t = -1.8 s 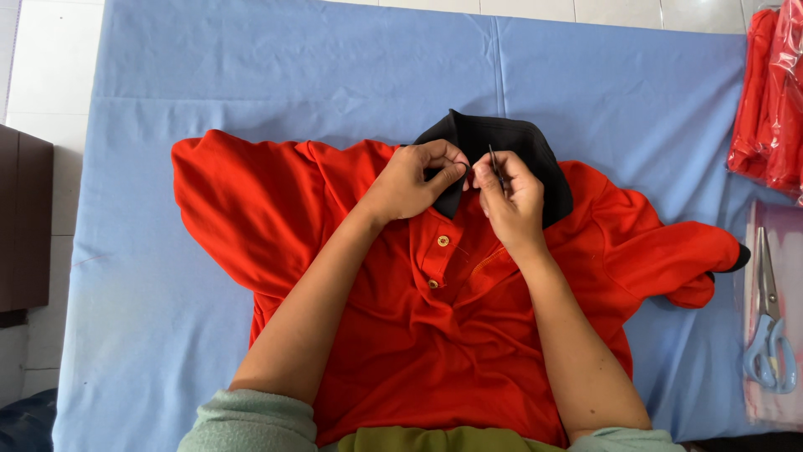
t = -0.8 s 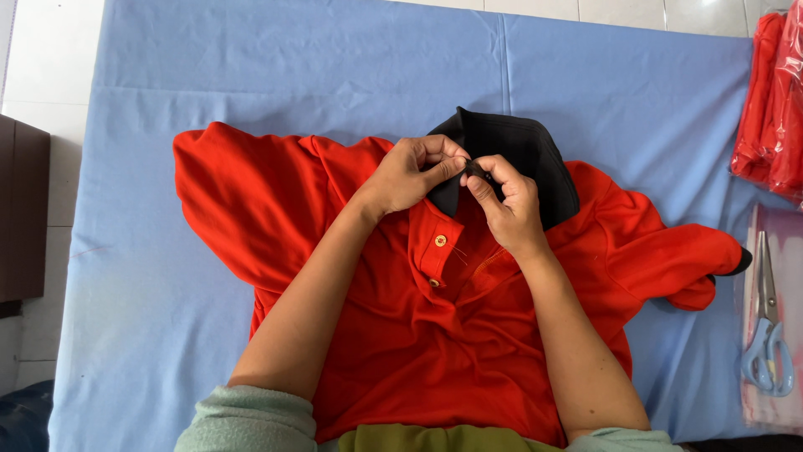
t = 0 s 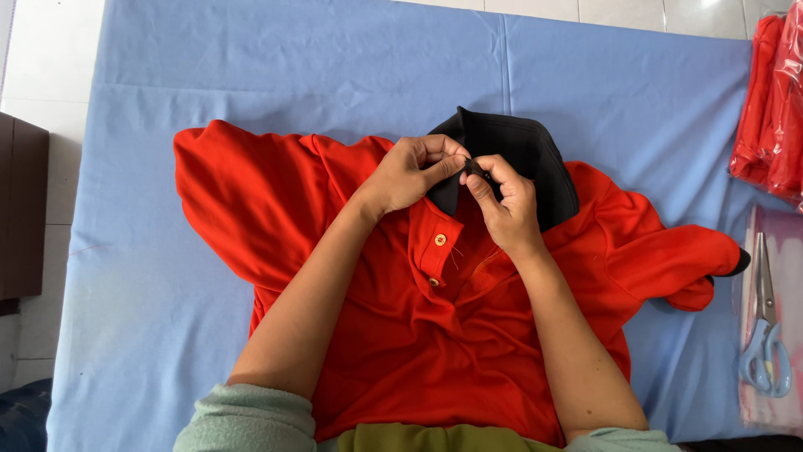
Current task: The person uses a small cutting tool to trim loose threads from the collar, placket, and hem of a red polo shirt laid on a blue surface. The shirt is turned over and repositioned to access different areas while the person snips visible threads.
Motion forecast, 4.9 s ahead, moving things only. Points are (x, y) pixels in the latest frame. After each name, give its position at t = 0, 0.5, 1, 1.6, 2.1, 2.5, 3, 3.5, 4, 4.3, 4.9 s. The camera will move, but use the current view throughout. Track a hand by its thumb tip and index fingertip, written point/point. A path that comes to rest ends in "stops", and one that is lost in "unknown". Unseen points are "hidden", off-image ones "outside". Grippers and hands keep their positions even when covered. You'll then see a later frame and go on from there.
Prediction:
red polo shirt with black collar: (442, 290) (441, 291) (441, 290) (446, 287) (459, 288) stops
small black thread snips: (483, 175) (482, 176) (482, 176) (538, 162) (558, 167) (546, 164) (564, 180) (504, 213) (547, 191) (517, 180) (497, 205)
left hand: (470, 160)/(473, 166) (469, 160)/(473, 166) (472, 160)/(473, 166) (450, 152)/(439, 149) (435, 113)/(433, 79) (454, 189)/(458, 135) (458, 248)/(456, 203) (456, 249)/(454, 204) (460, 216)/(451, 199) (473, 199)/(464, 188) (461, 196)/(457, 200)
right hand: (471, 172)/(465, 179) (469, 173)/(464, 178) (469, 172)/(465, 180) (554, 147)/(530, 151) (531, 151)/(521, 144) (510, 161)/(516, 137) (522, 179)/(521, 166) (482, 216)/(485, 214) (513, 204)/(512, 188) (513, 184)/(504, 171) (484, 208)/(489, 194)

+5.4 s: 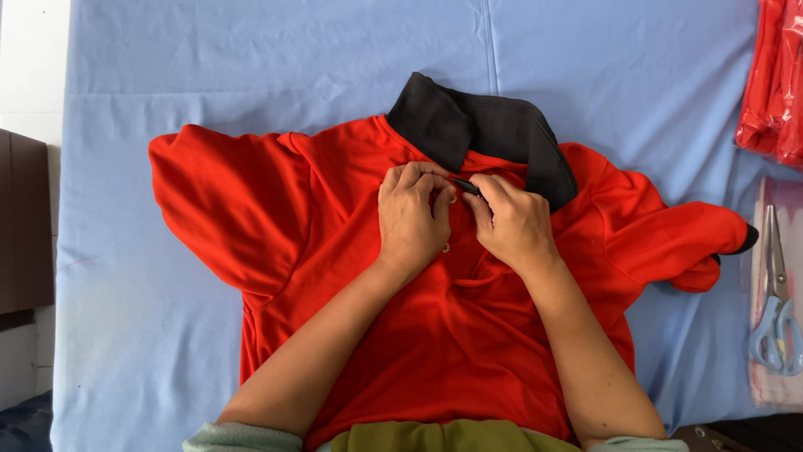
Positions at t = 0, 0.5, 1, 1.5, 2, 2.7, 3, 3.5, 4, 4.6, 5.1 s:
small black thread snips: (470, 188) (514, 171) (513, 176) (513, 175) (514, 175) (479, 211) (477, 216) (469, 239) (701, 220) (613, 249) (725, 319)
left hand: (449, 188)/(445, 194) (437, 232)/(433, 234) (458, 209)/(450, 197) (446, 203)/(444, 186) (439, 213)/(433, 216) (442, 206)/(444, 207) (440, 206)/(443, 206) (449, 215)/(444, 210) (437, 206)/(437, 214) (451, 221)/(444, 219) (445, 220)/(434, 215)
right hand: (469, 192)/(472, 183) (501, 175)/(499, 170) (494, 177)/(495, 172) (495, 179)/(496, 170) (496, 178)/(497, 171) (460, 208)/(464, 207) (452, 219)/(457, 219) (445, 254)/(444, 241) (646, 200)/(653, 193) (578, 242)/(588, 235) (696, 300)/(695, 308)

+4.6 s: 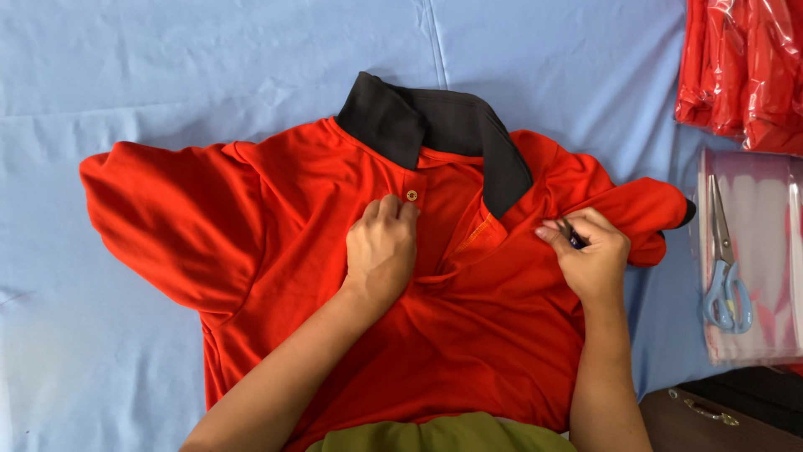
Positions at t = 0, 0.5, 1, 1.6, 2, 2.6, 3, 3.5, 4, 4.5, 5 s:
small black thread snips: (571, 234) (680, 290) (590, 255) (468, 206) (447, 207) (431, 204) (430, 205) (428, 205) (425, 298) (429, 304) (413, 318)
left hand: (413, 220)/(405, 219) (407, 219)/(396, 215) (402, 210)/(399, 213) (408, 212)/(400, 212) (398, 200)/(398, 208) (396, 209)/(402, 216) (396, 208)/(401, 213) (398, 208)/(403, 213) (380, 226)/(381, 231) (394, 236)/(387, 245) (397, 253)/(397, 232)
right hand: (537, 229)/(547, 222) (653, 275)/(653, 282) unknown

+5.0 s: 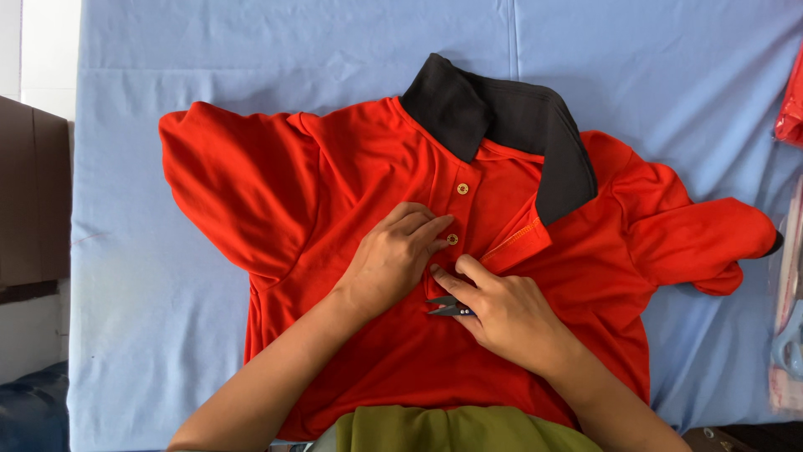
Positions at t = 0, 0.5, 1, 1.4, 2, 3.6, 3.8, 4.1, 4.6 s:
red polo shirt with black collar: (449, 275) (449, 275) (449, 275) (449, 275) (449, 275) (449, 275) (453, 285) (457, 285) (471, 278)
small black thread snips: (453, 308) (490, 296) (501, 252) (468, 250) (492, 251) (521, 269) (557, 272) (573, 247) (546, 283)
left hand: (447, 239)/(450, 219) (435, 242)/(430, 243) (442, 243)/(439, 246) (443, 243)/(438, 247) (435, 237)/(434, 246) outside (34, 238)/(40, 210) (404, 197)/(444, 179) (421, 208)/(447, 185)
right hand: (449, 313)/(439, 273) (467, 304)/(456, 276) (481, 257)/(491, 235) (465, 255)/(476, 246) (476, 250)/(479, 245) (493, 268)/(534, 287) (513, 258)/(506, 257) (544, 233)/(530, 222) (509, 297)/(521, 257)

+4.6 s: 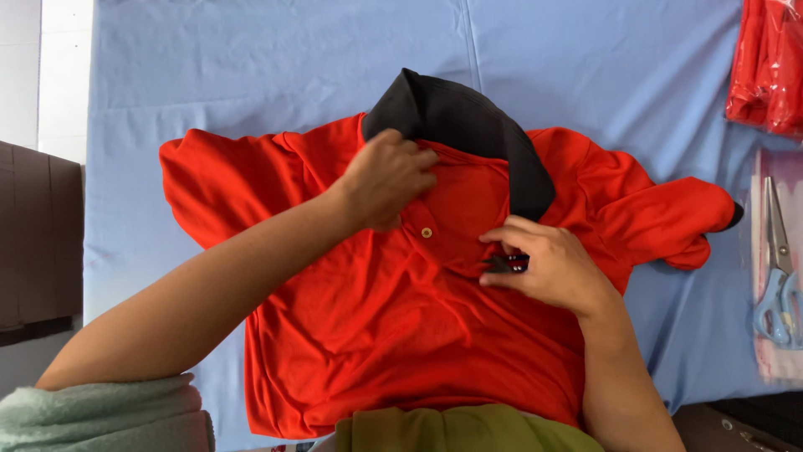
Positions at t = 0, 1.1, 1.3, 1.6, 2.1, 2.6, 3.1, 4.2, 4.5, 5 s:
red polo shirt with black collar: (447, 270) (446, 329) (439, 329) (438, 326) (445, 322) (445, 322) (445, 322) (425, 316) stops
small black thread snips: (508, 264) (498, 337) (519, 352) (508, 318) (513, 316) (455, 320) (437, 322) (435, 314) (394, 310) (375, 318)
left hand: (396, 210)/(418, 187) (302, 307)/(324, 314) (309, 324)/(326, 319) (377, 333)/(380, 325) (418, 322)/(400, 312) (405, 314)/(401, 319) (401, 316)/(400, 320) (332, 316)/(339, 322) (336, 314)/(343, 324) (343, 317)/(341, 318)
right hand: (477, 280)/(484, 242) (481, 320)/(480, 305) (486, 322)/(481, 313) (489, 299)/(487, 275) (489, 306)/(497, 281) (431, 315)/(437, 308) (431, 326)/(439, 318) (417, 319)/(426, 313) (381, 312)/(391, 310) (376, 327)/(382, 317)

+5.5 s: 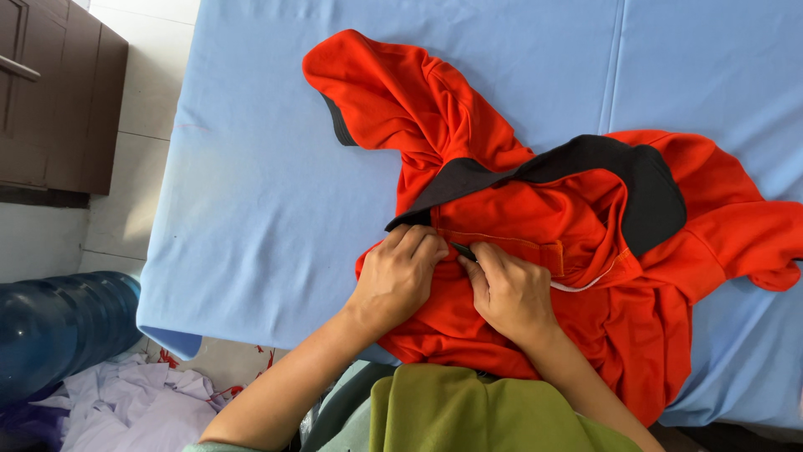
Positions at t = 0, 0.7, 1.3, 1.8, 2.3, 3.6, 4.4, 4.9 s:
red polo shirt with black collar: (528, 264) (528, 263) (528, 263) (559, 264) (562, 263) (565, 258) (560, 260) (559, 262)
small black thread snips: (465, 252) (500, 251) (710, 257) (636, 259) (609, 264) (614, 272) (618, 246) (584, 265)
left hand: (446, 246)/(439, 251) (379, 231)/(385, 240) (21, 126)/(30, 170) (560, 278)/(566, 240) (563, 271)/(565, 233) (577, 237)/(574, 242) (576, 252)/(570, 256) (581, 243)/(569, 248)
right hand: (466, 258)/(473, 257) (485, 249)/(487, 251) (704, 265)/(686, 260) (599, 245)/(615, 231) (581, 260)/(585, 243) (573, 264)/(575, 263) (584, 244)/(586, 224) (583, 255)/(583, 275)

